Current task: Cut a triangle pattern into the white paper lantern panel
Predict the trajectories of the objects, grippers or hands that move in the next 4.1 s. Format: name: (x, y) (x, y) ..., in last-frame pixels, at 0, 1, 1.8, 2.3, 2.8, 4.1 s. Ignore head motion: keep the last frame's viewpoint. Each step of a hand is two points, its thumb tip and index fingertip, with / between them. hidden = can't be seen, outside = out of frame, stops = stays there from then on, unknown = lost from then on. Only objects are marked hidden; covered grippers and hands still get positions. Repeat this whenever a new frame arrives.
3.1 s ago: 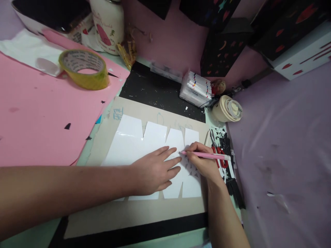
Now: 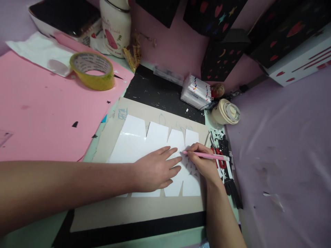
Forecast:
pink pen-style craft knife: (205, 155) (206, 155) (205, 159) (204, 161) (203, 162) (202, 164)
left hand: (173, 181)/(180, 168) (173, 181)/(180, 168) (171, 188)/(180, 167) stops

